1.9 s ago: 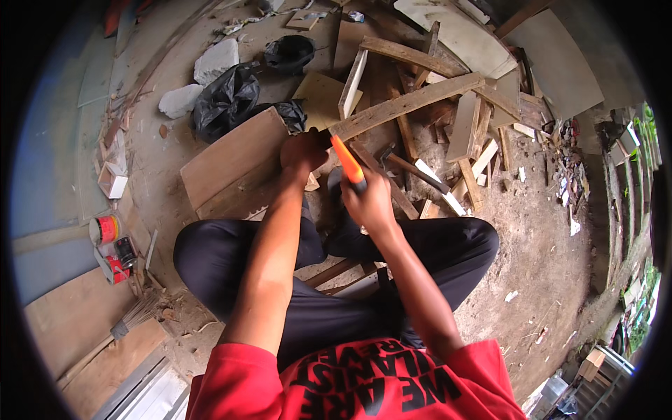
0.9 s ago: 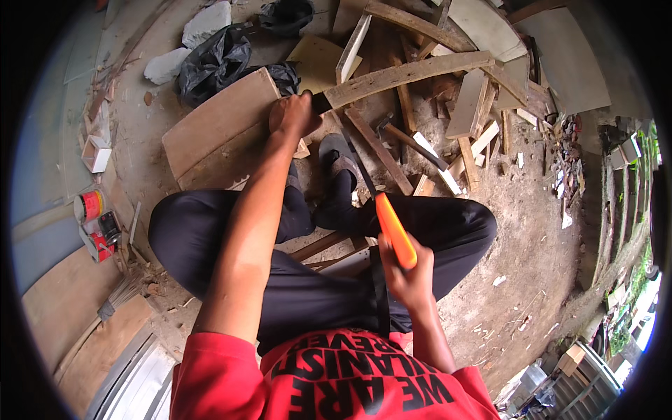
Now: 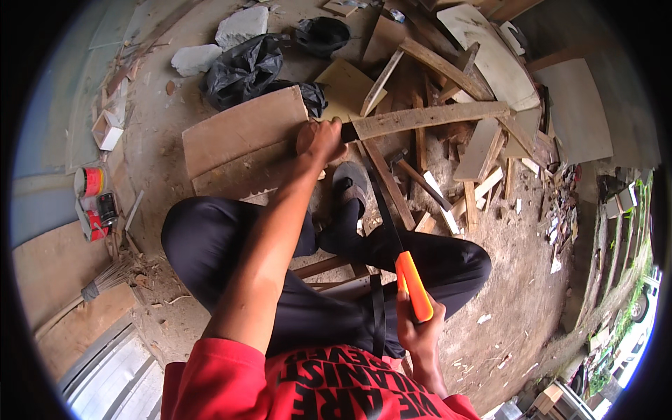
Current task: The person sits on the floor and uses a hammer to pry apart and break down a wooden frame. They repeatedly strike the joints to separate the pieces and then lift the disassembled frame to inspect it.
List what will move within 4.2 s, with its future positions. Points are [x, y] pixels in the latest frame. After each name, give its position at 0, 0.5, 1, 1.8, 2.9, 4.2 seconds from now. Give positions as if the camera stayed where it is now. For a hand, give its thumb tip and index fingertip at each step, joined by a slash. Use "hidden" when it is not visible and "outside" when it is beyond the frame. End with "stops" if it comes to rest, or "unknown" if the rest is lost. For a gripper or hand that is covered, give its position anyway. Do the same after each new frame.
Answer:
hand saw with orange handle: [399, 250] [383, 182] [367, 132] [367, 131] [392, 215] [384, 155]
wooden plank: [433, 115] [435, 111] [438, 113] [439, 113] [431, 112] [430, 95]
right hand: [401, 289]/[404, 298] [380, 215]/[382, 219] [372, 169]/[378, 178] [370, 167]/[374, 175] [392, 251]/[393, 260] [382, 185]/[386, 188]

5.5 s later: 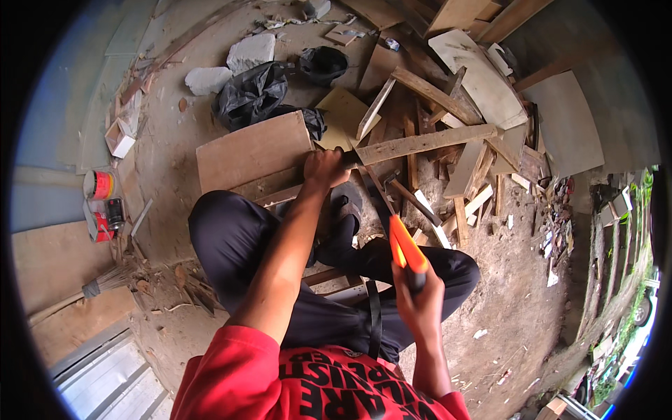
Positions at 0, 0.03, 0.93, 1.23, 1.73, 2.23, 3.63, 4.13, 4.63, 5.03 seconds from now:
hand saw with orange handle: [396, 223] [401, 230] [398, 218] [362, 136] [391, 206] [384, 190] [357, 142] [382, 185] [397, 230] [354, 129]
right hand: [390, 258]/[400, 260] [396, 269]/[406, 271] [400, 263]/[409, 260] [358, 158]/[366, 161] [392, 240]/[397, 234] [381, 226]/[388, 224] [356, 169]/[364, 171] [384, 217]/[389, 217] [394, 268]/[400, 272] [350, 155]/[359, 157]

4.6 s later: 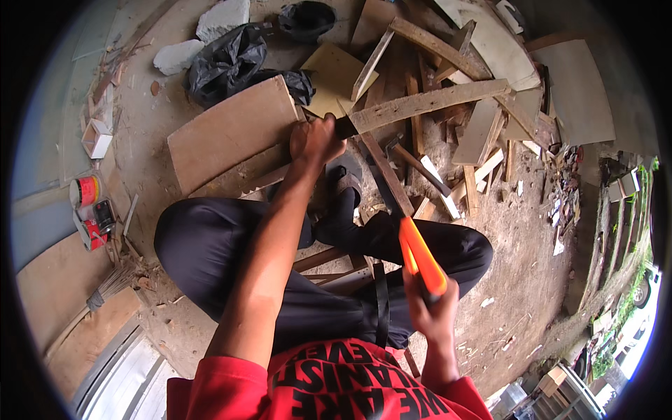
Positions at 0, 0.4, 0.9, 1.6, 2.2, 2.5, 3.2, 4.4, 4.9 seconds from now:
hand saw with orange handle: [406, 223] [348, 97] [399, 215] [404, 133] [428, 167] [406, 174] [381, 203] [404, 200] [397, 220]
wooden plank: [260, 165] [261, 164] [261, 164] [257, 156] [328, 121] [321, 120] [270, 150] [266, 154] [265, 154]
wooden plank: [428, 101] [439, 96] [435, 109] [442, 100] [465, 99] [459, 96] [442, 101] stops
left hand: [338, 137]/[329, 130] [342, 131]/[329, 130] [340, 136]/[332, 129] [342, 135]/[328, 120] [339, 102]/[329, 98] [345, 135]/[332, 109] [342, 136]/[334, 113] [335, 133]/[332, 118] [337, 134]/[333, 121]
right hand: [403, 269]/[411, 272] [346, 130]/[356, 131] [394, 266]/[402, 266] [392, 197]/[392, 200] [409, 213]/[407, 211] [397, 212]/[396, 213] [378, 229]/[380, 237] [405, 227]/[411, 237] [391, 250]/[397, 263]

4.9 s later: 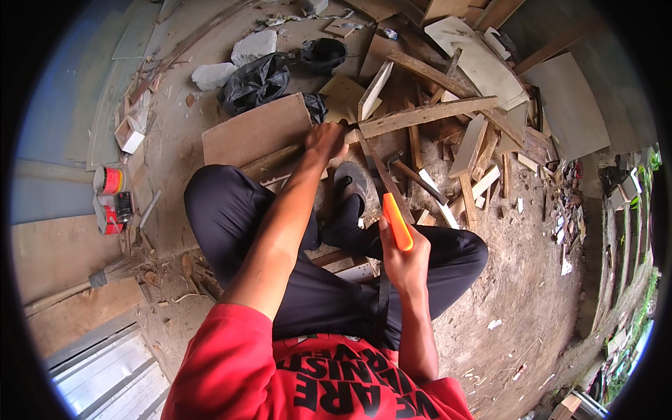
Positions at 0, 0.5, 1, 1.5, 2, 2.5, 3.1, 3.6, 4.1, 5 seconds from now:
hand saw with orange handle: [387, 197] [391, 175] [375, 181] [374, 136] [374, 129] [382, 185] [363, 140] [402, 226] [380, 132] [414, 149]
wooden plank: [281, 161] [282, 165] [282, 163] [284, 168] [280, 167] [278, 167] [281, 169] [280, 165] [277, 167] [320, 72]
wooden plank: [428, 113] [430, 113] [427, 118] [432, 122] [430, 122] [426, 119] [422, 109] [428, 119] [436, 132] [442, 129]
left hand: [342, 147]/[340, 136] [343, 146]/[342, 133] [347, 148]/[343, 134] [350, 152]/[340, 142] [348, 151]/[338, 142] [345, 149]/[333, 139] [341, 138]/[335, 135] [345, 144]/[338, 135] [345, 151]/[339, 137] [341, 77]/[330, 85]
right hand: [382, 222]/[390, 240] [393, 194]/[401, 212] [370, 219]/[381, 222] [382, 162]/[391, 166] [381, 154]/[389, 157] [382, 221]/[390, 231] [363, 162]/[372, 175] [403, 257]/[409, 268] [395, 160]/[397, 159] [405, 209]/[418, 208]

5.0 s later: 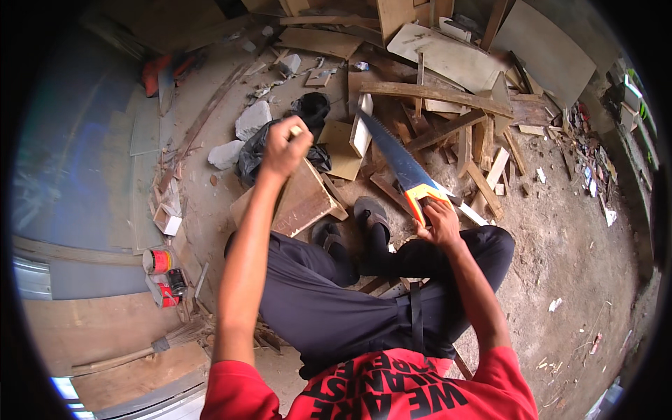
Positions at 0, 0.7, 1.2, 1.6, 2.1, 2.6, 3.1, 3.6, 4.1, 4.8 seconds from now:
hand saw with orange handle: [403, 166] [404, 193] stops
claw hammer with wooden handle: [437, 194] [437, 194] [437, 194] [424, 190] [426, 188] [435, 182] [394, 163] [321, 184] [401, 174] [420, 192]
wooden plank: [294, 134] [316, 174] [355, 225] [355, 214] [349, 226] [364, 182] [259, 204] [265, 225] [242, 186] [344, 187]
left hand: [310, 132]/[307, 141] [262, 110]/[269, 117] [339, 209]/[333, 202] [361, 215]/[358, 205] [368, 223]/[361, 208] [371, 188]/[361, 172] [229, 208]/[234, 204] [296, 217]/[275, 198] [252, 201]/[244, 183] [360, 181]/[351, 186]
right hand: [418, 222]/[431, 216] [363, 198]/[379, 164] [409, 206]/[417, 197] [446, 194]/[453, 197] [443, 183]/[454, 193] [447, 177]/[456, 194] [412, 176]/[411, 190] [320, 225]/[328, 232] [386, 192]/[389, 211] [402, 220]/[403, 231]

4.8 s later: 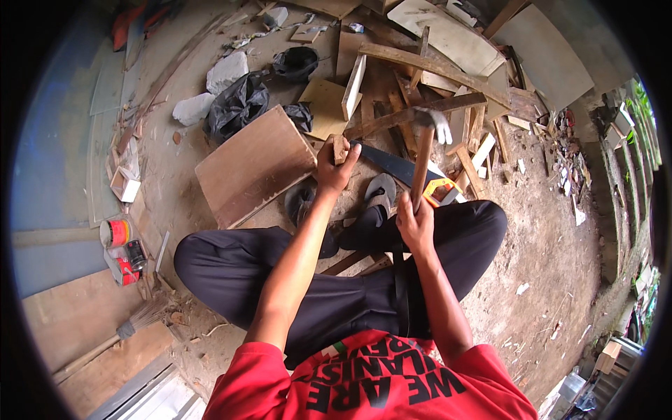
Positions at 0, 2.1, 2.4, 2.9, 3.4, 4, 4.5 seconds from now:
claw hammer with wooden handle: [422, 166] [401, 197] [402, 184] [422, 148] [437, 148] [426, 143] [402, 178]
wooden plank: [339, 150] [359, 162] [358, 156] [357, 155] [363, 155] [344, 138] [293, 110]
left hand: [358, 146]/[347, 150] [371, 160]/[366, 157] [370, 156]/[364, 155] [369, 156]/[363, 153] [373, 157]/[368, 154] [360, 140]/[357, 125] [308, 127]/[301, 101]
right hand: [402, 193]/[400, 204] [424, 222]/[428, 225] [425, 211]/[429, 217] [438, 188]/[439, 204] [436, 188]/[436, 203] [426, 189]/[415, 203] [401, 205]/[390, 221]

